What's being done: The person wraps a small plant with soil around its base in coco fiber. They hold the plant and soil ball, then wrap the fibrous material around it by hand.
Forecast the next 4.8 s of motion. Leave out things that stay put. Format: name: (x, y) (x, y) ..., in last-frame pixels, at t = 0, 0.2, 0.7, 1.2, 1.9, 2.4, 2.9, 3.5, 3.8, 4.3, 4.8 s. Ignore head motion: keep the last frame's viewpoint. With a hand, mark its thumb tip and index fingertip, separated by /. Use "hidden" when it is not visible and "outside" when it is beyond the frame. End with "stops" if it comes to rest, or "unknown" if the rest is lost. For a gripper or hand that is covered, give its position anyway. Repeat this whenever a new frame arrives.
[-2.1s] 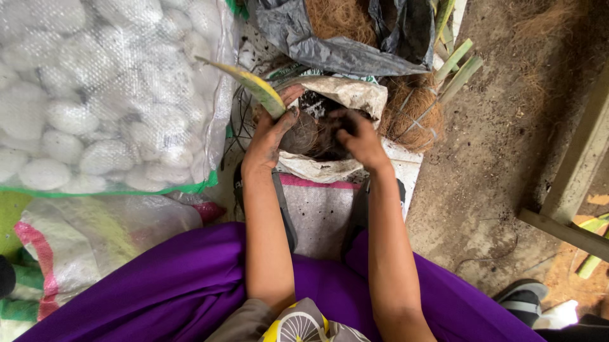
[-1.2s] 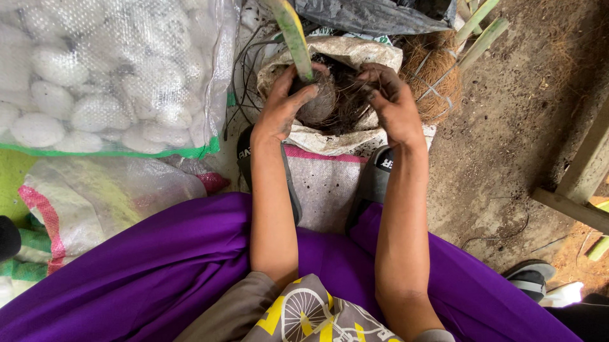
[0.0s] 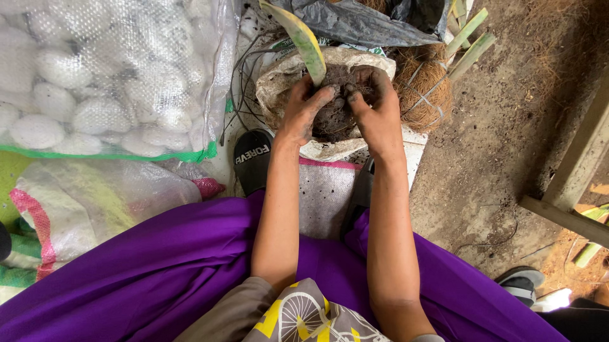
snake plant with soil ball: (333, 89) (331, 92) (336, 91) (337, 94) (338, 99) (346, 89) (339, 85) (353, 96) (356, 95) (354, 98) (353, 93)
left hand: (331, 91)/(330, 74) (327, 96)/(332, 81) (338, 95)/(338, 66) (333, 83)/(339, 71) (318, 108)/(333, 47) (357, 88)/(328, 40) (336, 89)/(322, 57) (348, 98)/(341, 67) (350, 98)/(351, 64) (357, 103)/(362, 68) (342, 91)/(348, 58)
right hand: (353, 95)/(360, 71) (366, 81)/(354, 67) (349, 92)/(353, 68) (346, 106)/(347, 62) (346, 102)/(344, 72) (379, 85)/(361, 64) (365, 99)/(360, 68) (372, 92)/(373, 72) (362, 103)/(380, 71) (381, 106)/(378, 70) (380, 88)/(371, 64)

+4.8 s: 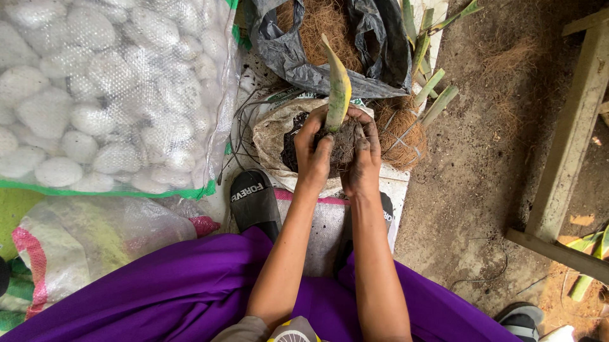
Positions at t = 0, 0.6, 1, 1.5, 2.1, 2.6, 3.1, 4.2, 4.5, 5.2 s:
snake plant with soil ball: (340, 137) (312, 119) (314, 121) (331, 124) (346, 125) (345, 128) (343, 144) (343, 155) (331, 145) (337, 149)
left hand: (330, 135)/(334, 108) (294, 122)/(294, 99) (295, 118)/(286, 103) (322, 120)/(319, 98) (349, 137)/(337, 104) (343, 140)/(342, 109) (356, 147)/(352, 134) (360, 157)/(362, 139) (329, 135)/(332, 125) (346, 147)/(346, 136)
right hand: (363, 132)/(355, 112) (330, 157)/(340, 129) (336, 157)/(338, 140) (343, 142)/(350, 133) (365, 154)/(366, 104) (351, 132)/(362, 112) (395, 132)/(388, 98) (403, 124)/(383, 92) (392, 144)/(350, 106) (378, 123)/(351, 116)

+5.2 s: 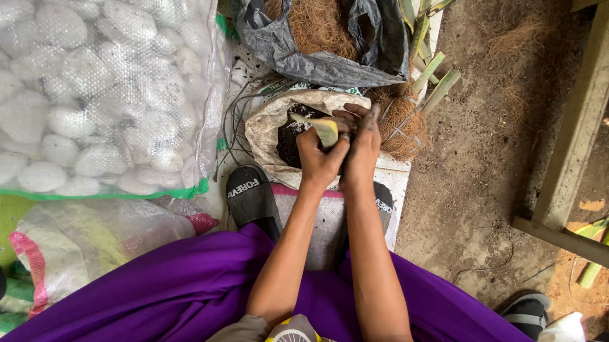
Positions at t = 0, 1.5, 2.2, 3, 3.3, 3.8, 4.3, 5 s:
snake plant with soil ball: (335, 140) (332, 134) (337, 152) (352, 133) (344, 138) stops
left hand: (344, 137)/(344, 126) (320, 116)/(324, 109) (328, 115)/(337, 113) (336, 120)/(341, 101) (343, 127)/(340, 112) (341, 125)/(323, 91) (331, 119)/(325, 91) (324, 111)/(333, 102)
right hand: (376, 112)/(349, 105) (354, 129)/(340, 103) (352, 119)/(332, 96) (385, 122)/(358, 112) (372, 121)/(348, 108) (354, 117)/(346, 96) (383, 121)/(347, 116) (378, 128)/(365, 112)

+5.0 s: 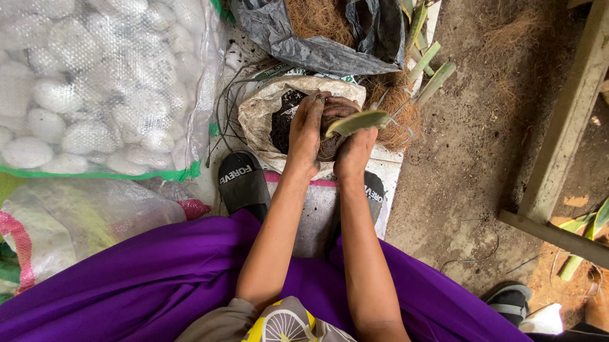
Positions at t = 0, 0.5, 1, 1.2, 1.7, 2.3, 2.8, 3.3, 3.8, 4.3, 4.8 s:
snake plant with soil ball: (335, 131) (336, 126) (341, 118) (331, 119) (332, 121) (330, 131) (328, 135) (332, 134) (320, 125) (320, 130) (321, 133)
left hand: (319, 100)/(328, 91) (329, 105)/(333, 100) (331, 101)/(336, 90) (318, 97)/(321, 90) (326, 103)/(326, 93) (336, 114)/(334, 104) (328, 113)/(328, 100) (292, 104)/(298, 95) (326, 112)/(327, 96) (316, 116)/(322, 99) (324, 116)/(330, 108)
right hand: (372, 118)/(360, 103) (363, 117)/(339, 92) (375, 120)/(363, 83) (343, 128)/(342, 92) (339, 124)/(342, 95) (350, 106)/(337, 97) (377, 113)/(347, 81) (379, 114)/(346, 107) (377, 128)/(362, 72) (339, 122)/(334, 91) (365, 109)/(337, 84)

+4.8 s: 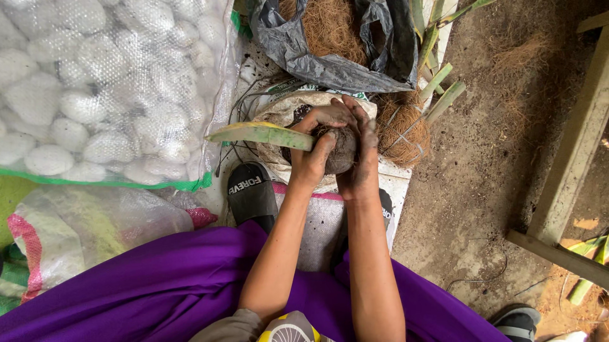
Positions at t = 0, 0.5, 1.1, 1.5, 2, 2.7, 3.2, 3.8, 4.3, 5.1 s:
snake plant with soil ball: (331, 147) (336, 136) (340, 141) (342, 150) (331, 143) (336, 133) (331, 138) (346, 148) (340, 140) (331, 145)
left hand: (335, 131)/(341, 124) (329, 111)/(336, 98) (355, 143)/(351, 122) (342, 138)/(349, 134) (324, 129)/(327, 116) (341, 137)/(337, 106) (328, 129)/(315, 107) (355, 134)/(350, 112) (319, 117)/(347, 117) (321, 126)/(335, 122)
right hand: (376, 126)/(348, 100) (376, 140)/(351, 117) (395, 130)/(366, 102) (406, 132)/(359, 106) (353, 154)/(342, 108) (359, 155)/(352, 108) (352, 135)/(347, 110) (386, 129)/(351, 111) (367, 127)/(355, 123) (375, 136)/(368, 104)

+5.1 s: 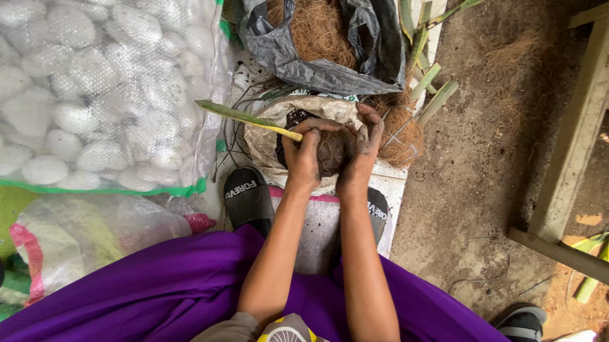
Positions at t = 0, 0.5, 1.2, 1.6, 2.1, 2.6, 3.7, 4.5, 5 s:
snake plant with soil ball: (325, 148) (339, 162) (336, 143) (337, 145) (340, 146) (341, 146) (335, 153) (338, 150) (341, 156)
left hand: (315, 130)/(329, 126) (330, 147)/(345, 125) (338, 123)/(340, 114) (328, 125)/(343, 117) (315, 122)/(324, 111) (335, 133)/(341, 120) (331, 136)/(341, 110) (340, 136)/(343, 127) (345, 145)/(356, 124)
right hand: (367, 138)/(360, 107) (369, 141)/(337, 135) (369, 136)/(363, 103) (373, 127)/(348, 102) (378, 129)/(353, 110) (374, 126)/(357, 111) (357, 134)/(341, 127) (376, 140)/(377, 119) (368, 133)/(352, 125)

